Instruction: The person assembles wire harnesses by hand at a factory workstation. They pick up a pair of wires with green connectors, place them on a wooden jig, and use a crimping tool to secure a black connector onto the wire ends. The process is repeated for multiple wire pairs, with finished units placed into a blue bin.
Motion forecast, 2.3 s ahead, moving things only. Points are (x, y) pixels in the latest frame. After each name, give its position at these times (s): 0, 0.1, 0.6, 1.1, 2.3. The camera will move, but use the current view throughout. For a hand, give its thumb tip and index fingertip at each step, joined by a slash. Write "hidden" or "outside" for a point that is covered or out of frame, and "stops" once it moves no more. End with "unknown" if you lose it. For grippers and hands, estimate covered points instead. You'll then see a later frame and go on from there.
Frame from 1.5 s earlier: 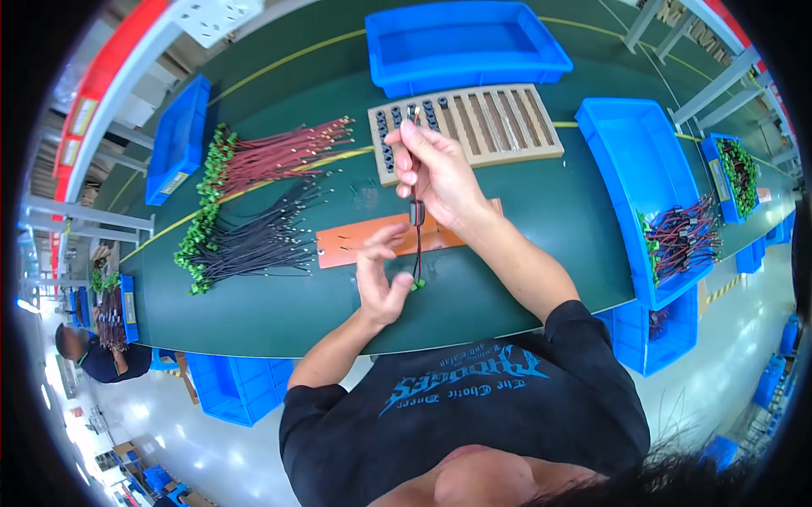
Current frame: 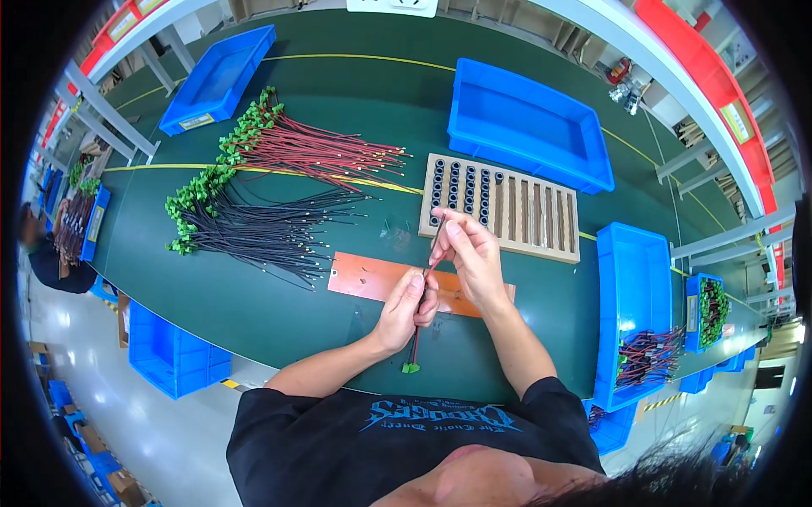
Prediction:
red and black wire pair with green connectors and black ring: (424, 289) (428, 289) (426, 296) (434, 303) (427, 300)
left hand: (416, 277)/(435, 288) (423, 281)/(439, 294) (423, 281)/(437, 296) (452, 308)/(446, 308) (447, 298)/(446, 300)
right hand: (449, 224)/(432, 219) (452, 225)/(435, 222) (455, 221)/(435, 212) (442, 234)/(429, 237) (453, 226)/(438, 248)

